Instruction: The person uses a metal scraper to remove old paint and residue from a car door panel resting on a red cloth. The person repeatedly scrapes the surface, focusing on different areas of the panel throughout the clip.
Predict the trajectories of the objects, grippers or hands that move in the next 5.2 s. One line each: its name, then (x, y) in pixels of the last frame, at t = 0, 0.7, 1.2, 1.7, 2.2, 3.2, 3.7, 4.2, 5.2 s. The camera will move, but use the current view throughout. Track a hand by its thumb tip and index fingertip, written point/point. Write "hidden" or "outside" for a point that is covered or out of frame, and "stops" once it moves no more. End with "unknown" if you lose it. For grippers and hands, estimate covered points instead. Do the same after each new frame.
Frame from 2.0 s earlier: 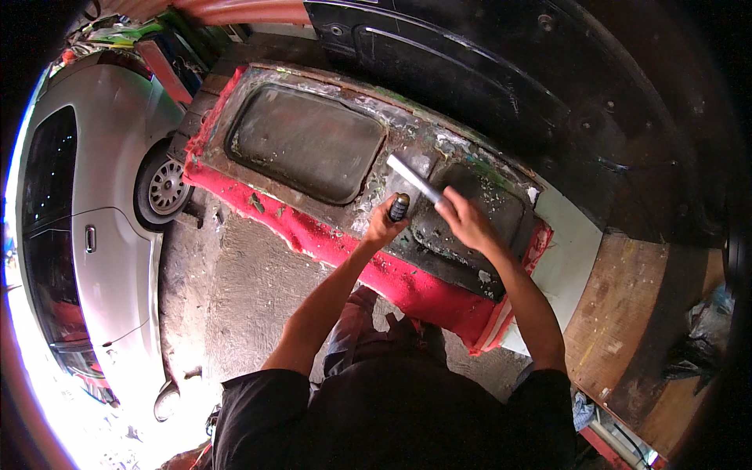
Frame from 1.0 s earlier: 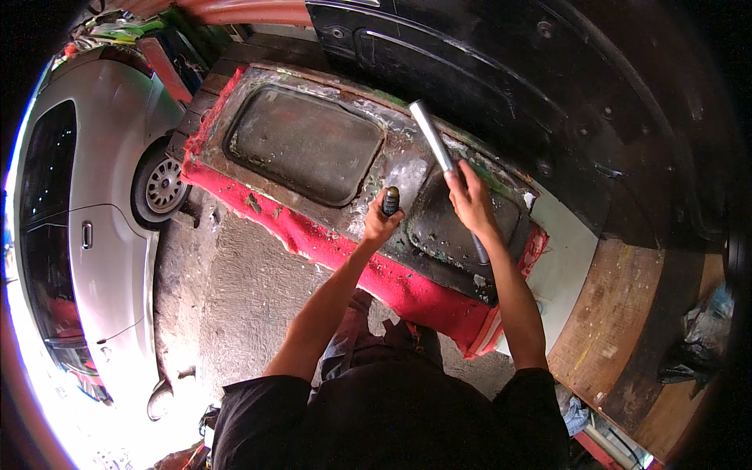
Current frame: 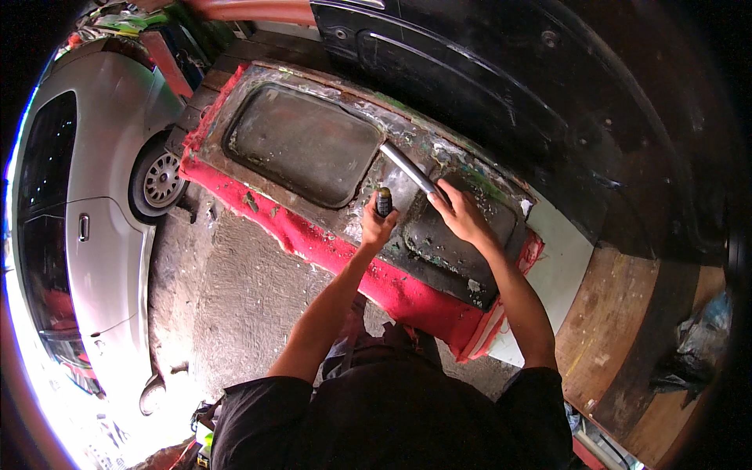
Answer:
silver metal pipe: (437, 195) (442, 155) (435, 189) (425, 174) (423, 157) (435, 195) (451, 182) (443, 178) (458, 171)
left hand: (397, 213)/(390, 203) (389, 214)/(378, 200) (382, 201)/(378, 198) (384, 196)/(380, 201) (386, 198)/(380, 201) (397, 207)/(391, 206) (389, 192)/(382, 194) (398, 197)/(392, 198) (406, 202)/(399, 202)
right hand: (430, 196)/(440, 181) (434, 154)/(439, 154) (430, 190)/(438, 174) (417, 177)/(424, 161) (414, 162)/(418, 153) (427, 196)/(434, 188) (442, 182)/(447, 171) (431, 181)/(439, 162) (444, 177)/(449, 169)

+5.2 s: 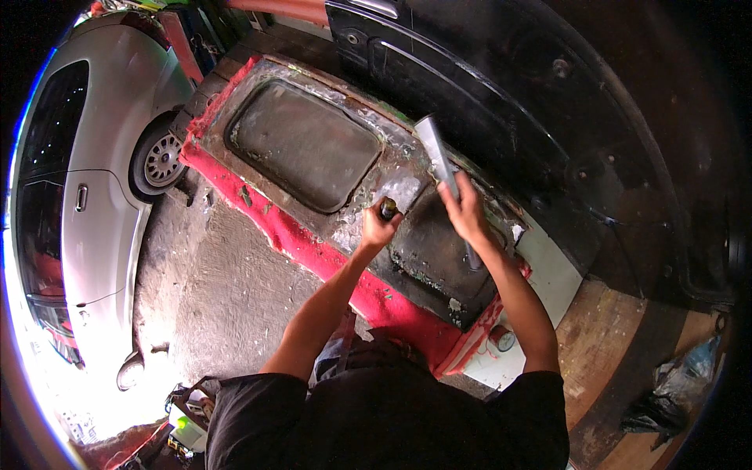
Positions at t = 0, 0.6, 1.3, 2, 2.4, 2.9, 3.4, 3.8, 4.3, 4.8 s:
scraper with black and yellow handle: (387, 210) (370, 208) (374, 216) (382, 216) (381, 216) (378, 215) (381, 209) (387, 214) (395, 221) (392, 223)
silver metal pipe: (452, 190) (439, 211) (420, 215) (456, 185) (462, 183) (455, 195) (445, 218) (447, 211) (441, 237) (461, 220)
left hand: (397, 215)/(391, 214) (382, 211)/(377, 213) (386, 214)/(380, 214) (394, 220)/(386, 222) (393, 220)/(386, 223) (391, 220)/(385, 222) (392, 214)/(386, 217) (400, 222)/(392, 223) (403, 233)/(399, 230) (401, 233)/(396, 228)
right hand: (437, 195)/(444, 188) (430, 208)/(440, 207) (410, 213)/(415, 197) (436, 187)/(444, 183) (447, 183)/(454, 188) (442, 191)/(452, 192) (431, 213)/(442, 211) (434, 206)/(444, 208) (432, 232)/(443, 232) (450, 218)/(456, 223)

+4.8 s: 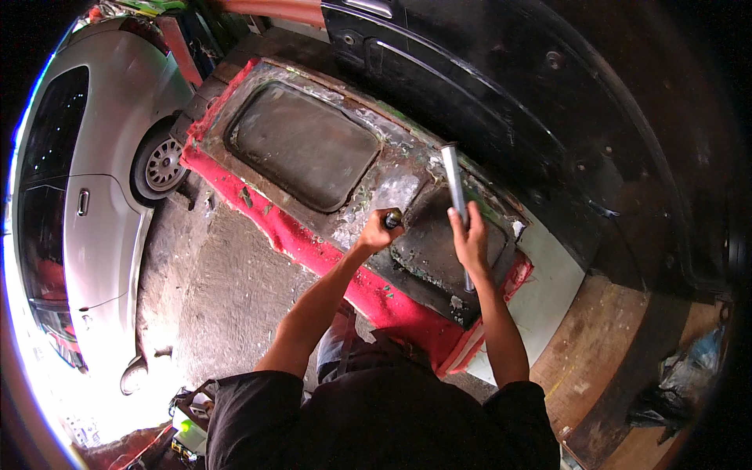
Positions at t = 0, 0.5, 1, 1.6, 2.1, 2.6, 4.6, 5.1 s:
silver metal pipe: (461, 215) (457, 222) (443, 236) (445, 226) (436, 242) (450, 223) (430, 284) (431, 266)
right hand: (450, 213)/(456, 218) (448, 219)/(456, 226) (434, 231)/(443, 233) (439, 221)/(446, 221) (428, 237)/(438, 235) (438, 221)/(446, 221) (421, 277)/(431, 276) (419, 260)/(430, 262)

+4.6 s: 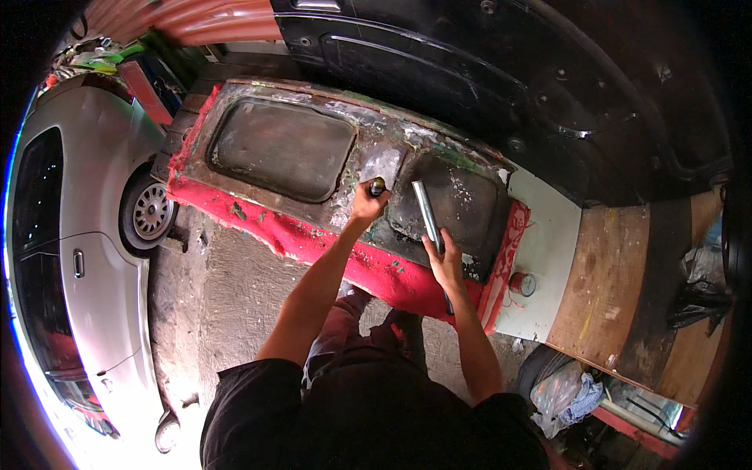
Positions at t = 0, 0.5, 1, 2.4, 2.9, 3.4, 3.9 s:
scraper with black and yellow handle: (376, 188) (392, 195) (391, 197) (380, 189) (369, 188) (379, 189) (379, 190)
silver metal pipe: (436, 243) (433, 226) (445, 226) (465, 226) (428, 211) (441, 173) (440, 192)
left hand: (389, 193)/(382, 198) (401, 203)/(396, 204) (402, 207)/(400, 202) (393, 198)/(386, 199) (382, 191)/(377, 197) (390, 197)/(384, 202) (392, 197)/(386, 200)
right hand: (426, 238)/(435, 237) (419, 222)/(431, 222) (435, 219)/(444, 219) (457, 216)/(466, 217) (414, 204)/(426, 201) (424, 167)/(433, 166) (425, 188)/(436, 183)

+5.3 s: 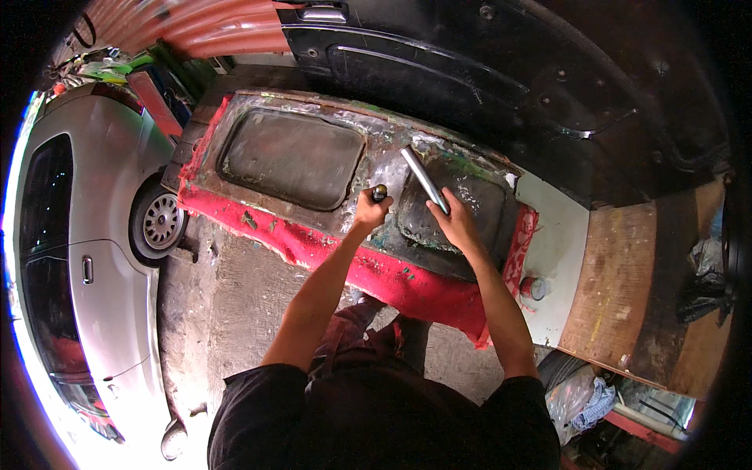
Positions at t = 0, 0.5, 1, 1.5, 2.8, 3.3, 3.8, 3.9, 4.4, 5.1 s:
scraper with black and yellow handle: (378, 194) (378, 202) (378, 194) (393, 205) (372, 197) (355, 213) (333, 229) (330, 234) (313, 260) (322, 241)
silver metal pipe: (443, 208) (436, 202) (431, 213) (442, 220) (432, 206) (438, 241) (427, 277) (420, 279) (368, 279) (382, 289)
left hand: (394, 200)/(386, 205) (391, 206)/(383, 211) (393, 200)/(384, 204) (403, 217)/(396, 215) (387, 205)/(379, 208) (360, 211)/(355, 201) (338, 232)/(325, 225) (334, 241)/(320, 236) (311, 265)/(304, 258) (321, 245)/(316, 228)
right hand: (431, 201)/(441, 194) (420, 199)/(431, 193) (418, 208)/(429, 206) (430, 215)/(440, 212) (419, 199)/(433, 202) (426, 237)/(436, 236) (417, 269)/(426, 266) (413, 271)/(420, 267) (364, 269)/(371, 267) (378, 279)/(384, 281)

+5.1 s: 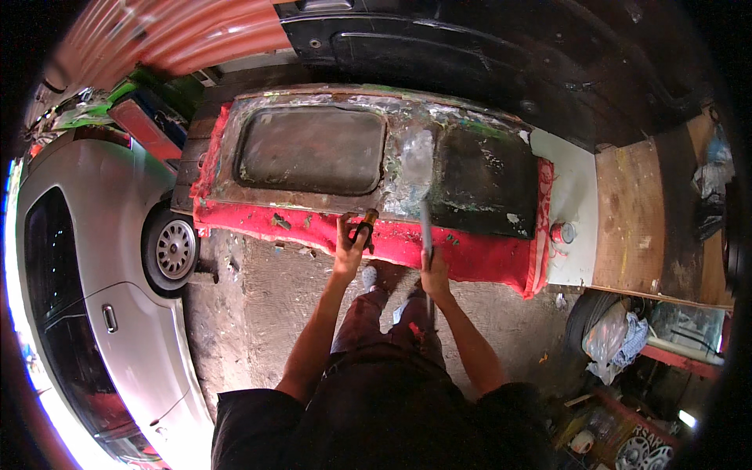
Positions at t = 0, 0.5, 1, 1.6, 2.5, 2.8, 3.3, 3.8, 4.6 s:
scraper with black and yellow handle: (365, 226) (409, 229) (398, 232) (413, 242) (391, 233) (424, 231) (417, 237) (399, 213) (407, 223)
silver metal pipe: (429, 261) (466, 257) (479, 250) (485, 242) (487, 237) (489, 233) (490, 232) (486, 232) (500, 227)
left hand: (366, 229)/(356, 214) (411, 234)/(409, 220) (411, 238)/(406, 225) (412, 240)/(407, 230) (400, 232)/(391, 222) (423, 229)/(417, 220) (424, 236)/(415, 224) (407, 213)/(400, 206) (420, 223)/(415, 221)
right hand: (423, 252)/(428, 253) (462, 245)/(463, 249) (475, 242)/(474, 241) (481, 233)/(479, 237) (483, 230)/(482, 235) (482, 226)/(482, 230) (485, 225)/(485, 229) (480, 224)/(478, 226) (497, 217)/(496, 222)

